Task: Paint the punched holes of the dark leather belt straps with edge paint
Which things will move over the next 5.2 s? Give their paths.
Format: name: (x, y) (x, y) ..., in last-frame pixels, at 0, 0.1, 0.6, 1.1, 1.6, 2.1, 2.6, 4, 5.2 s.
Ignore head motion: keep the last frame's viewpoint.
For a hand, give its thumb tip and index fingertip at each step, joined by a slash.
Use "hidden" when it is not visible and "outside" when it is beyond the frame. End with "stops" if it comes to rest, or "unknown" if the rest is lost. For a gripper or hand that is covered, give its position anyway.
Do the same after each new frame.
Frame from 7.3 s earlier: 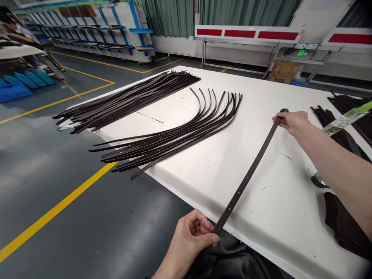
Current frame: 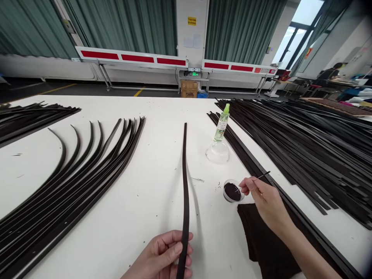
dark leather belt strap with punched holes: (186, 198) (186, 198) (186, 198) (186, 198) (187, 217) (187, 216) (187, 216) (192, 223) hidden
thin metal paint applicator rod: (255, 180) (246, 185) (242, 184) (255, 183) (234, 226) (226, 246) (224, 247) (214, 214) (242, 185)
right hand: (247, 181)/(240, 189) (244, 185)/(238, 192) (237, 188)/(235, 193) (249, 185)/(242, 192) (230, 225)/(219, 235) (213, 246)/(198, 253) (210, 249)/(197, 256) (194, 209)/(196, 210) (237, 186)/(237, 197)

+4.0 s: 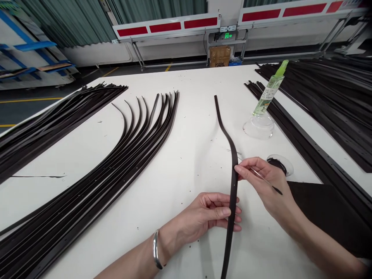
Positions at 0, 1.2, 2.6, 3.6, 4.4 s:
dark leather belt strap with punched holes: (234, 180) hidden (228, 174) (229, 171) (228, 168)
thin metal paint applicator rod: (260, 176) (291, 157) (273, 207) (304, 198) (307, 191)
small clear cup of dark edge paint: (279, 166) (279, 166) (279, 166) (279, 166) (268, 178)
right hand: (238, 168)/(238, 171) (284, 157)/(281, 169) (255, 207)/(241, 205) (277, 192)/(264, 184) (279, 182)/(281, 160)

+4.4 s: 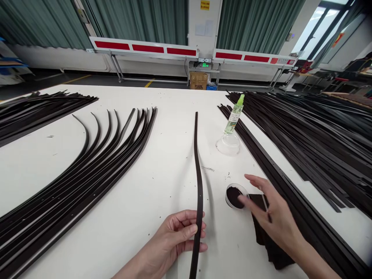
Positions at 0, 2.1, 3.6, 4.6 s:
dark leather belt strap with punched holes: (200, 190) (198, 194) (200, 199) (201, 200)
thin metal paint applicator rod: (266, 206) hidden (250, 213) (238, 239)
left hand: (199, 225)/(204, 218) (201, 246)/(208, 223) (200, 236)/(206, 220) (200, 235)/(206, 219)

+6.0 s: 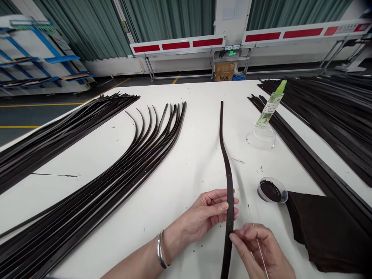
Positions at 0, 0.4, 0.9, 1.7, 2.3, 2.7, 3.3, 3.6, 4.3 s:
dark leather belt strap with punched holes: (230, 183) (230, 182) (231, 175) (231, 175) (230, 179) (230, 176) (230, 176) (231, 181) (232, 183)
thin metal paint applicator rod: (260, 250) (276, 215) (291, 181) (313, 182) (303, 185) (290, 184) (311, 182) (284, 197) (278, 216)
left hand: (231, 207)/(234, 196) (232, 211)/(235, 205) (232, 205)/(236, 201) (232, 206)/(235, 201) (232, 208)/(235, 202) (232, 204)/(236, 201) (232, 205)/(234, 201) (233, 209)/(237, 204) (234, 210)/(238, 204)
right hand: (236, 236)/(246, 237) (294, 216)/(282, 194) (281, 181)/(278, 192) (298, 181)/(285, 191) (287, 185)/(279, 193) (277, 184)/(276, 194) (301, 181)/(287, 188) (277, 197)/(264, 204) (259, 214)/(245, 215)

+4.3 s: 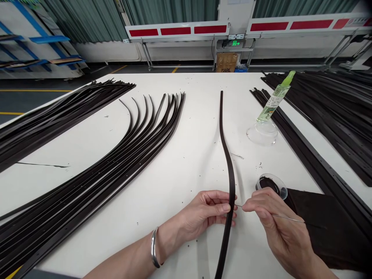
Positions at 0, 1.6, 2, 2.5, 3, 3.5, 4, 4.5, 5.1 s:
dark leather belt strap with punched holes: (232, 179) (226, 181) (229, 176) (229, 171) (230, 171) (230, 177) stops
thin metal paint applicator rod: (281, 216) hidden hidden (296, 180) (298, 181) (284, 203) (281, 217) (278, 223) (279, 219)
left hand: (233, 208)/(236, 201) (227, 199)/(233, 191) (229, 204)/(233, 198) (230, 199)/(233, 196) (230, 200)/(234, 197) (231, 205)/(234, 200) stops

